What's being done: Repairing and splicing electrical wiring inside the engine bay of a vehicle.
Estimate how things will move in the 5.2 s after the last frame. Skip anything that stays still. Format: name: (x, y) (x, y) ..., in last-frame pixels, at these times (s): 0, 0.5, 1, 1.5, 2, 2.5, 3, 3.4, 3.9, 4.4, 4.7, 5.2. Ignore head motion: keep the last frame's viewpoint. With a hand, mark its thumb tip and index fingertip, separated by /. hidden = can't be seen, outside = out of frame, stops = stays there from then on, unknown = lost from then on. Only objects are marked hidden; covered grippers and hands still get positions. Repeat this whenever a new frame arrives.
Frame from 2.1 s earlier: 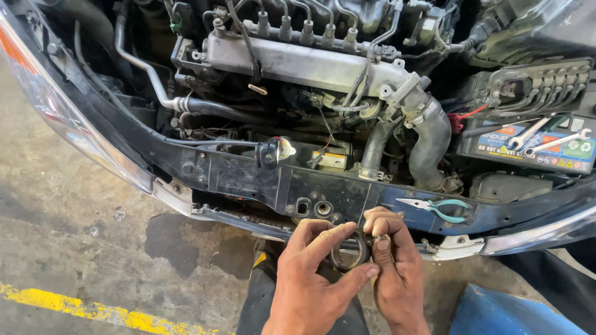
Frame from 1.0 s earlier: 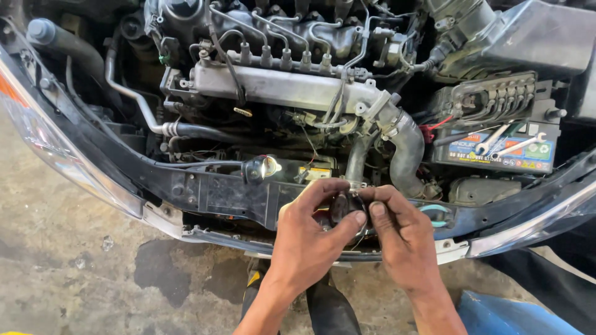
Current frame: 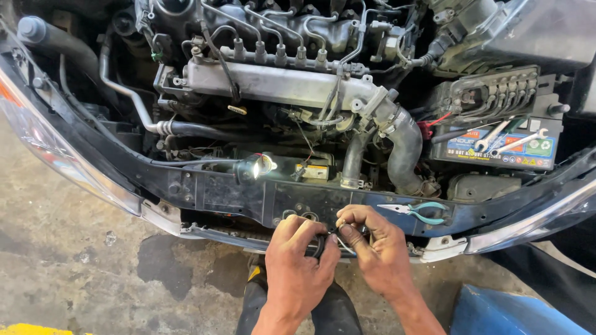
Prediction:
roll of black electrical tape: (316, 246) (322, 243) (319, 247) (316, 244) (320, 245) (314, 246) (312, 241) (321, 234) (325, 289) hidden hidden hidden
white wire with small connector: (343, 242) (343, 229) (337, 233) (335, 228) (336, 231) (329, 231) (324, 229) (333, 222) (368, 237) (397, 255) (381, 259) (370, 252)
left hand: (331, 239)/(323, 232) (339, 234)/(336, 225) (337, 240)/(330, 229) (334, 237)/(326, 225) (335, 237)/(330, 227) (326, 235)/(323, 223) (325, 232)/(319, 225) (332, 224)/(329, 219) (361, 283)/(343, 277) (404, 236)/(408, 217) (381, 245)/(377, 237) (423, 300)/(421, 281)
right hand: (342, 228)/(343, 224) (348, 234)/(345, 224) (347, 230)/(342, 229) (344, 234)/(340, 224) (347, 224)/(338, 228) (335, 235)/(333, 227) (331, 230)/(330, 228) (337, 217)/(340, 216) (394, 169)/(384, 179) (409, 223)/(393, 232) (382, 243)/(379, 244) (446, 271)/(429, 268)

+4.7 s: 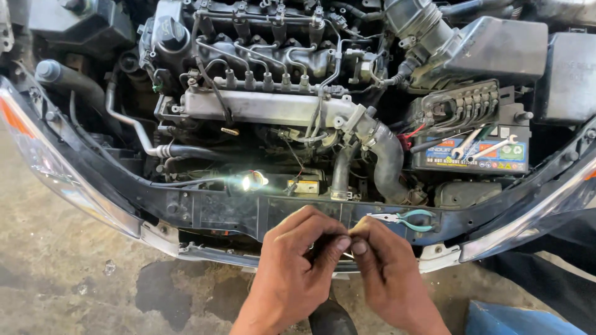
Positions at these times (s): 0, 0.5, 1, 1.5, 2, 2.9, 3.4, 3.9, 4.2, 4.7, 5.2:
white wire with small connector: (348, 253) (347, 254) (346, 255) (363, 235) (341, 240) (325, 236) (334, 234) (291, 267) (260, 287) (270, 278) (305, 251)
teal-handled needle-nose pliers: (404, 219) (404, 219) (404, 219) (404, 219) (404, 219) (407, 232) (358, 273) (275, 254) (133, 250) (161, 230) (340, 299)
left hand: (344, 237)/(340, 231) (387, 289)/(386, 272) (335, 322)/(337, 325) (357, 241)/(358, 230) (339, 230)/(342, 232) (303, 231)/(304, 226) (331, 239)/(331, 237) (283, 267)/(283, 266) (278, 279)/(274, 271) (284, 274)/(283, 273) (298, 256)/(298, 251)
right hand: (352, 240)/(350, 243) (399, 256)/(386, 255) (434, 200)/(440, 202) (379, 209)/(370, 211) (351, 254)/(349, 252) (405, 243)/(413, 233) (360, 286)/(349, 298) (302, 259)/(315, 275) (182, 233)/(184, 247) (193, 213)/(197, 232) (345, 304)/(339, 306)

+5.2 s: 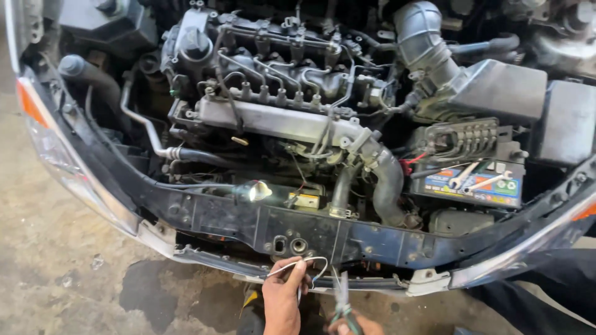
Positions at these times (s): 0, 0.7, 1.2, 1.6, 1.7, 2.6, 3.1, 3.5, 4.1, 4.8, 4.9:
white wire with small connector: (309, 260) (343, 247) (404, 271) (378, 266) (368, 264) (383, 270) (366, 266) (372, 266) (353, 256) (357, 288) (357, 292)
teal-handled needle-nose pliers: (343, 305) (384, 258) (391, 283) (395, 299) (397, 307) (446, 265) (549, 234) (483, 274) (389, 279) (366, 293) (374, 266)
short white wire offcut: hidden hidden hidden hidden hidden hidden (471, 238) (437, 249) stops
left hand: (302, 264)/(302, 259) (348, 294)/(345, 285) (405, 323)/(413, 321) (393, 320)/(397, 307) (393, 312)/(391, 300) (398, 280)/(397, 276) (364, 270)/(368, 266) (372, 270)/(377, 269) (369, 286)/(372, 282) (346, 298)/(346, 303) (344, 315)/(342, 321)
right hand: (342, 319)/(335, 321) (372, 269)/(363, 283) unknown

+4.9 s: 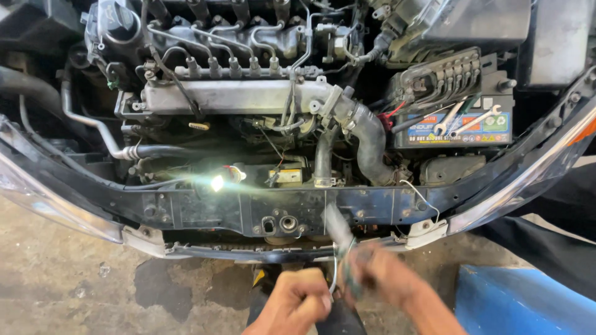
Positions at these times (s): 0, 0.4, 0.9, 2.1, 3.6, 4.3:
roll of black electrical tape: hidden hidden hidden (286, 221) hidden (296, 197)
white wire with small connector: (334, 272) (334, 281) (314, 262) (275, 215) (357, 225) (322, 188)
teal-handled needle-nose pliers: (345, 248) (356, 279) (332, 267) (439, 189) (446, 196) (446, 196)
harness connector with red lead: (273, 179) (273, 179) (273, 179) (273, 179) hidden (301, 169)
left hand: (322, 299)/(321, 304) (324, 281)/(332, 292) (321, 270)/(329, 267) (276, 208)/(281, 205) (282, 172)/(277, 169) (294, 160)/(303, 172)
right hand: (352, 259)/(354, 276) (351, 291)/(351, 267) (332, 279)/(335, 266) (440, 206)/(450, 196) (354, 246)/(352, 236) (333, 200)/(336, 194)

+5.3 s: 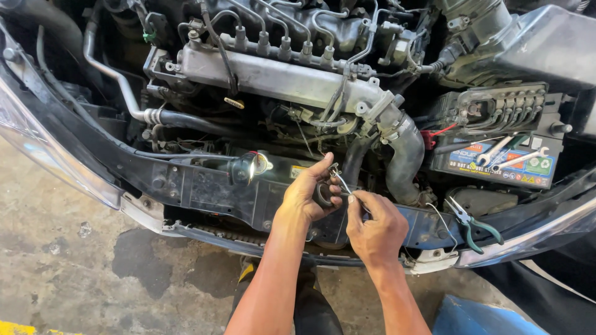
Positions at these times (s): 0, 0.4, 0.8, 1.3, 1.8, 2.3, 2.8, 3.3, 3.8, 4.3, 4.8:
white wire with small connector: (344, 184) (356, 189) (356, 186) (359, 193) (362, 184) (344, 188) (345, 187) (347, 183) (340, 178) (352, 192) (333, 170)
left hand: (329, 152)/(329, 171) (335, 172)/(341, 171) (347, 177)/(346, 179) (347, 188)/(343, 189) (331, 164)/(343, 175) (330, 159)/(337, 174) (334, 160)/(336, 172) (341, 165)/(339, 177) (347, 175)/(351, 178) (350, 177)/(351, 178) (346, 181)/(341, 187)
right hand: (353, 195)/(356, 190) (374, 193)/(372, 193) (368, 191)/(365, 191) (370, 200)/(373, 196) (368, 199)/(371, 193) (349, 200)/(350, 201) (349, 196)/(350, 202) (349, 187)/(353, 183) (349, 193)/(352, 189) (349, 212)/(365, 180) (358, 181)/(359, 177)

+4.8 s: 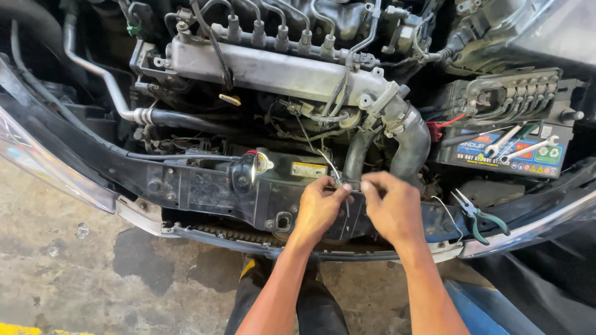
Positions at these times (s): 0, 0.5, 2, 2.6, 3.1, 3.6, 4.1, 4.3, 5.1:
white wire with small connector: (335, 174) (341, 160) (343, 146) (340, 147) (346, 148) (349, 147) (349, 151) (349, 152) (345, 163)
harness connector with red lead: (339, 182) (333, 183) (320, 169) (319, 172) (320, 174) (320, 175) (318, 174) (318, 174) (313, 172)
left hand: (349, 186)/(344, 191) (335, 186)/(337, 193) (320, 171)/(337, 179) (317, 177)/(330, 189) (315, 178)/(334, 190) (310, 177)/(328, 189) (316, 180)/(332, 188) (319, 180)/(332, 189) (315, 175)/(324, 180)
right hand: (362, 185)/(362, 181) (341, 152)/(341, 153) (341, 150)/(340, 145) (342, 148)/(340, 147) (349, 150)/(345, 147) (349, 150)/(347, 151) (348, 155)/(346, 156) (348, 159)/(345, 159) (343, 176)/(346, 166)

